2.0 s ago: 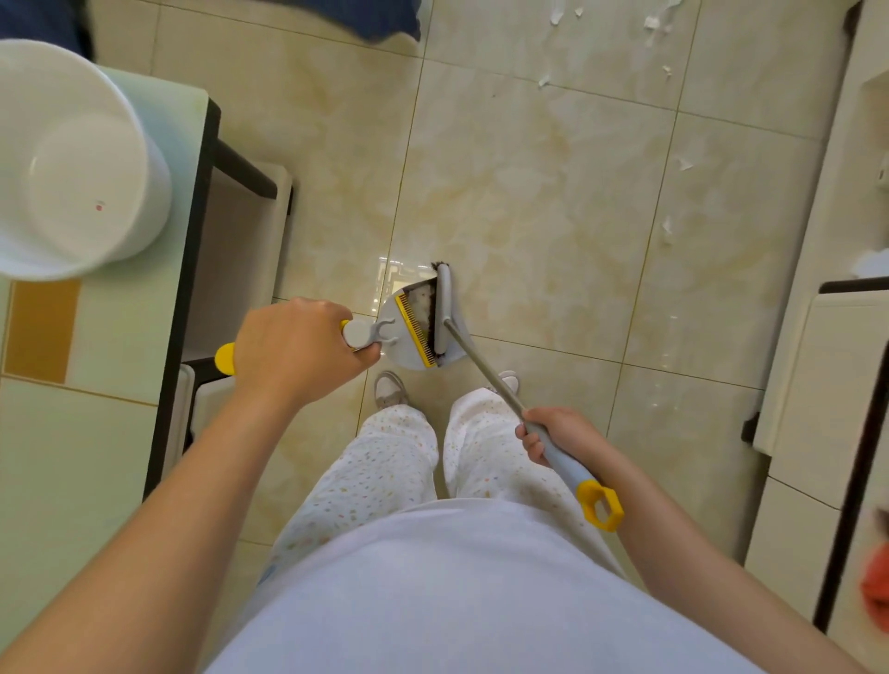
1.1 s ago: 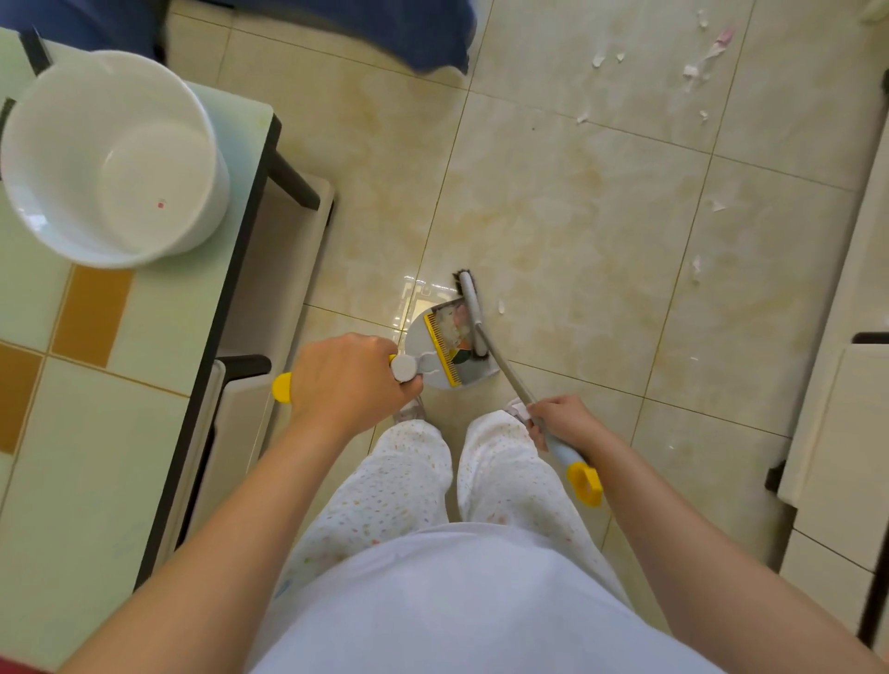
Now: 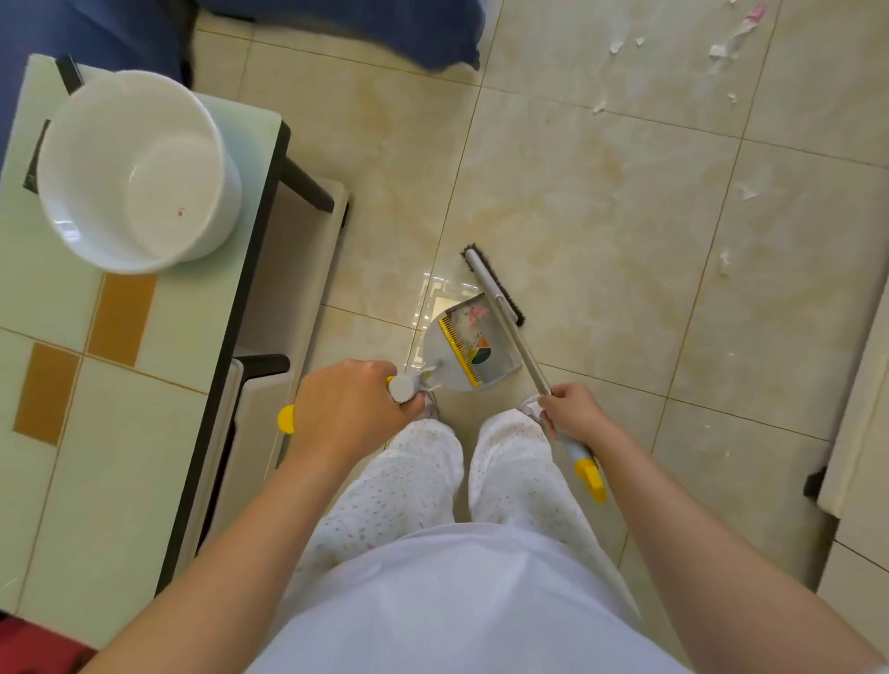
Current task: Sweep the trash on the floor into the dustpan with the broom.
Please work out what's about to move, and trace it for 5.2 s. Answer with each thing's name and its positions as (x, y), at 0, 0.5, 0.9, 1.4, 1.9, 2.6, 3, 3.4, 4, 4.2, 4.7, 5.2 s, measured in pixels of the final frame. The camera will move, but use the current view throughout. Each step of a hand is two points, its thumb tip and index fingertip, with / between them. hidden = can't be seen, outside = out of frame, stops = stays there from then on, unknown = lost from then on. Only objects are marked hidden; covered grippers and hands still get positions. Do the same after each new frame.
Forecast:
grey broom with yellow handle tip: (528, 359) (557, 359) (582, 367) (684, 376) (846, 340) outside outside outside outside outside outside outside
grey and yellow long-handled dustpan: (465, 345) (461, 354) (467, 364) (612, 328) (809, 243) outside outside outside outside outside outside outside
left hand: (424, 384)/(377, 404) (417, 378)/(373, 396) (426, 384)/(383, 405) (565, 332)/(505, 340) (753, 240)/(672, 234) outside/(854, 39) outside outside outside outside outside outside
right hand: (550, 405)/(549, 413) (587, 415)/(581, 427) (617, 423)/(613, 433) (705, 444)/(696, 450) (842, 408)/(824, 406) outside outside outside outside outside outside outside

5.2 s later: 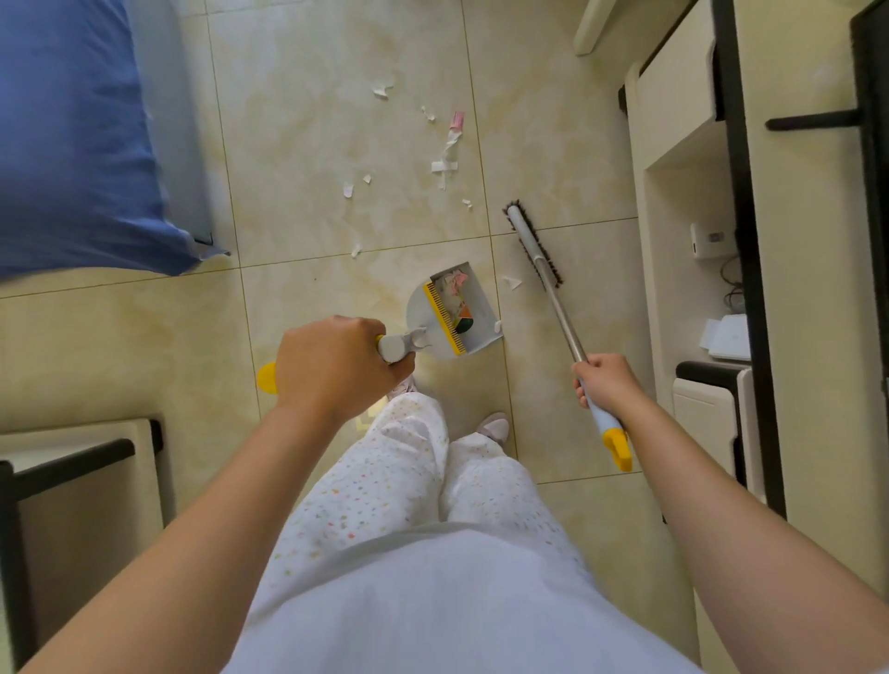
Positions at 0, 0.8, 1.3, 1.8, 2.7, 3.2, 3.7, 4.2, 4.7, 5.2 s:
grey broom with yellow handle tip: (565, 324) (525, 331) (480, 305) (438, 234) (338, 158) (304, 192) (270, 236) (274, 246) (275, 230) (299, 208)
grey and yellow long-handled dustpan: (451, 313) (431, 295) (359, 291) (299, 223) (178, 223) (125, 240) (117, 243) (131, 248) (132, 245) (116, 204)
left hand: (404, 353)/(358, 370) (410, 312)/(370, 327) (326, 327)/(278, 356) (264, 259)/(227, 296) (158, 276)/(133, 324) (112, 277)/(81, 317) (111, 270)/(88, 308) (110, 268)/(100, 304) (109, 272)/(103, 309) (124, 243)/(78, 277)
right hand: (580, 370)/(575, 377) (558, 395)/(551, 396) (524, 370)/(515, 375) (485, 294)/(476, 304) (380, 176)/(383, 184) (338, 209)/(344, 220) (329, 248)/(323, 253) (322, 259)/(316, 266) (332, 245)/(327, 252) (357, 234)/(350, 244)

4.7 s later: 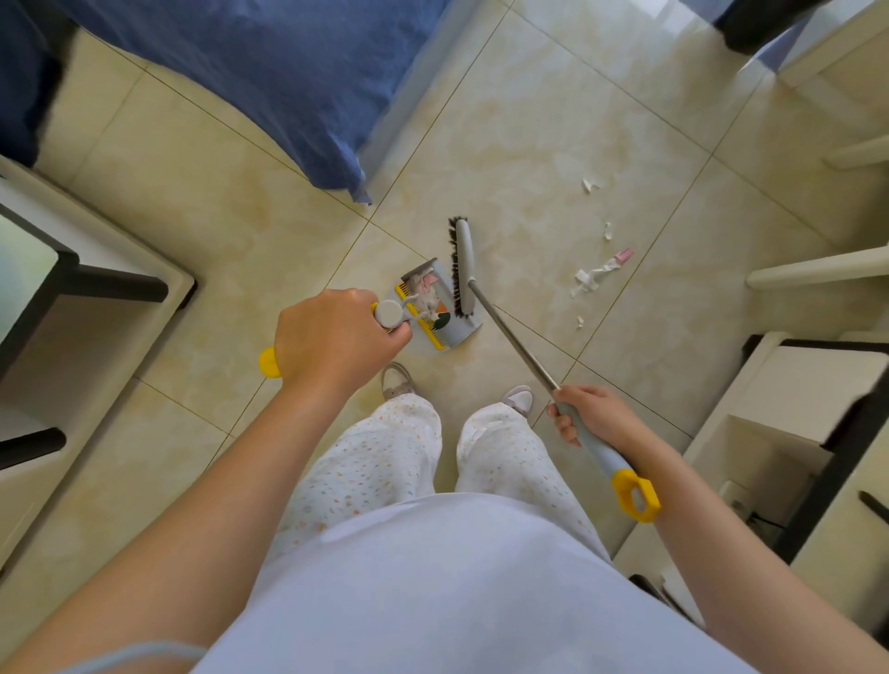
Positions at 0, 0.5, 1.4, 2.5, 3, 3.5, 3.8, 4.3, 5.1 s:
grey broom with yellow handle tip: (518, 346) (554, 350) (764, 288) (740, 320) (699, 309) (776, 268) (793, 188) (746, 104) (743, 67)
grey and yellow long-handled dustpan: (433, 306) (466, 289) (712, 231) (727, 243) (719, 241) (760, 194) (761, 89) outside outside
white and pink paper scraps: (599, 272) (599, 272) (599, 272) (739, 240) (725, 227) (770, 184) (771, 79) outside outside
left hand: (401, 314)/(368, 333) (439, 314)/(395, 324) (694, 255)/(668, 254) (682, 245)/(641, 244) (691, 243)/(650, 242) (706, 185)/(665, 193) (721, 74)/(671, 81) outside outside
right hand: (555, 398)/(553, 409) (584, 411)/(579, 423) (775, 337)/(772, 343) (755, 378)/(755, 383) (717, 360)/(720, 364) (799, 318)/(801, 324) (812, 233)/(807, 235) (751, 142)/(742, 145) (769, 124)/(767, 123)

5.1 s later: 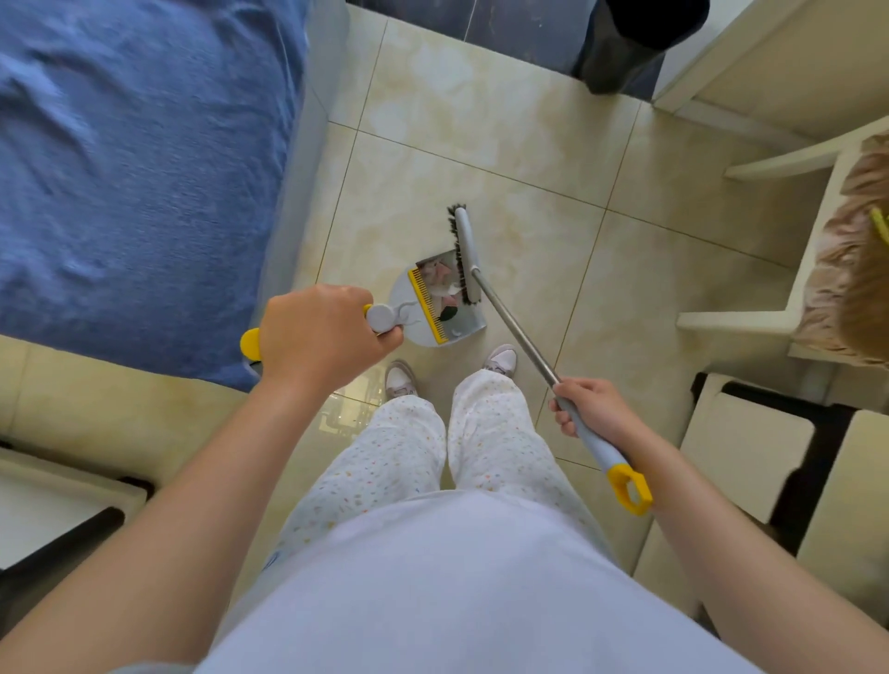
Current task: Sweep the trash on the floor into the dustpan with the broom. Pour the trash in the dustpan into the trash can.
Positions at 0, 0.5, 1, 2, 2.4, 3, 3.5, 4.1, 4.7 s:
grey broom with yellow handle tip: (518, 332) (519, 347) (496, 357) (506, 345) (607, 277) outside outside outside outside
grey and yellow long-handled dustpan: (435, 300) (441, 315) (430, 319) (422, 273) (547, 107) outside outside outside outside
white and pink paper scraps: (443, 289) (448, 298) (443, 286) (430, 258) (560, 82) outside outside outside outside
left hand: (396, 317)/(349, 337) (381, 335)/(347, 343) (390, 327)/(349, 346) (378, 288)/(329, 309) (450, 170)/(397, 192) outside outside outside (735, 20)/outside
right hand: (555, 392)/(550, 398) (548, 395)/(550, 401) (534, 407)/(534, 412) (533, 436)/(524, 441) (604, 375)/(609, 370) (877, 203)/outside outside outside outside

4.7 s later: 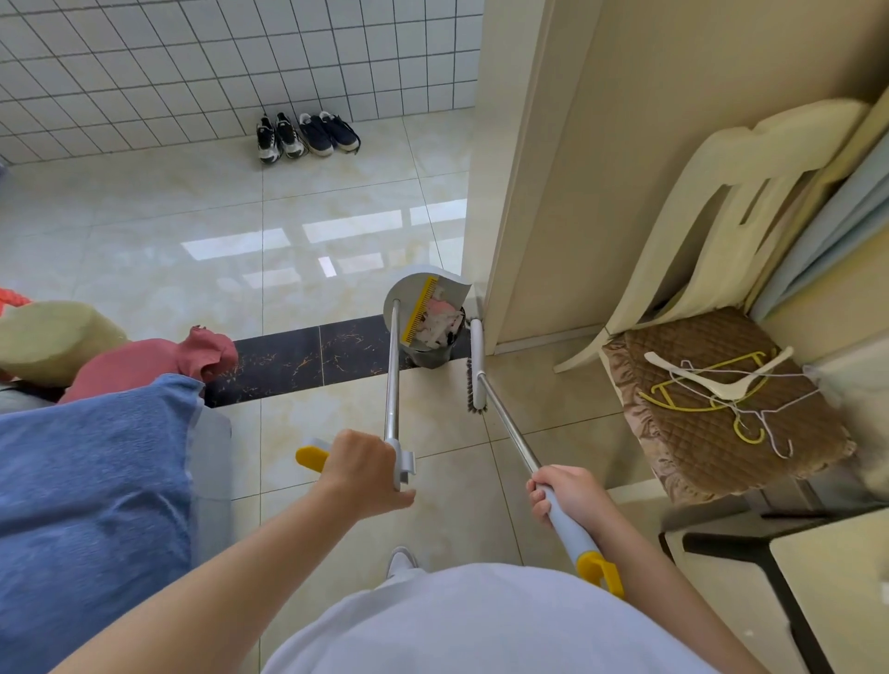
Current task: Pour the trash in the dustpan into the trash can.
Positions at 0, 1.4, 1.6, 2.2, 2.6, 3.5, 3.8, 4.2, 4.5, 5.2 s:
grey broom with yellow handle tip: (510, 424) (530, 439) (536, 446) (513, 445) (500, 437) (514, 436) (519, 434) (528, 433) (502, 429) (440, 506)
grey and yellow long-handled dustpan: (421, 307) (440, 301) (442, 304) (432, 313) (426, 314) (431, 310) (441, 321) (422, 307) (394, 331) (364, 539)
white and pink paper scraps: (436, 324) (446, 330) (447, 337) (439, 341) (433, 346) stops
left hand: (414, 483)/(375, 468) (403, 477)/(413, 429) (400, 470)/(413, 423) (379, 447)/(398, 404) (392, 424)/(417, 387) (400, 447)/(419, 417) (416, 438)/(435, 400) (392, 417)/(409, 378) (381, 432)/(379, 398) (291, 564)/(304, 583)
right hand: (533, 485)/(535, 485) (550, 504)/(550, 503) (557, 514)/(556, 515) (536, 509)/(537, 510) (509, 481)/(518, 496) (525, 483)/(532, 496) (533, 481)/(541, 494) (538, 482)/(542, 489) (516, 479)/(526, 490) (473, 551)/(480, 557)

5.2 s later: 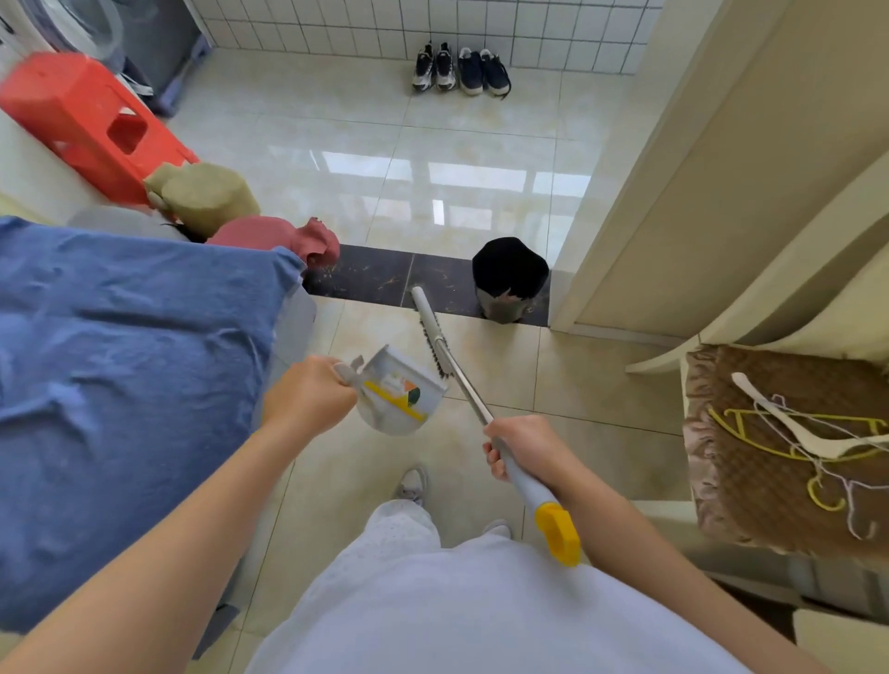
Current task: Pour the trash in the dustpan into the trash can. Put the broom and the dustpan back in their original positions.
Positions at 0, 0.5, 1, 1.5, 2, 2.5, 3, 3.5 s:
grey broom with yellow handle tip: (469, 389) (542, 401) (569, 359) (587, 374) (627, 371) (650, 345) (680, 313) (697, 247)
grey and yellow long-handled dustpan: (397, 392) (534, 438) (548, 365) (569, 368) (596, 353) (609, 327) (648, 334) (645, 327)
left hand: (336, 384)/(341, 401) (471, 422)/(473, 434) (568, 428)/(573, 419) (603, 414)/(590, 443) (613, 431)/(600, 444) (635, 398)/(625, 409) (650, 320)/(631, 328) (640, 235)/(639, 239)
right hand: (484, 437)/(488, 441) (551, 452)/(552, 449) (573, 409)/(570, 399) (595, 415)/(590, 414) (623, 405)/(629, 410) (644, 372)/(646, 379) (694, 304)/(698, 301) (736, 212)/(688, 227)

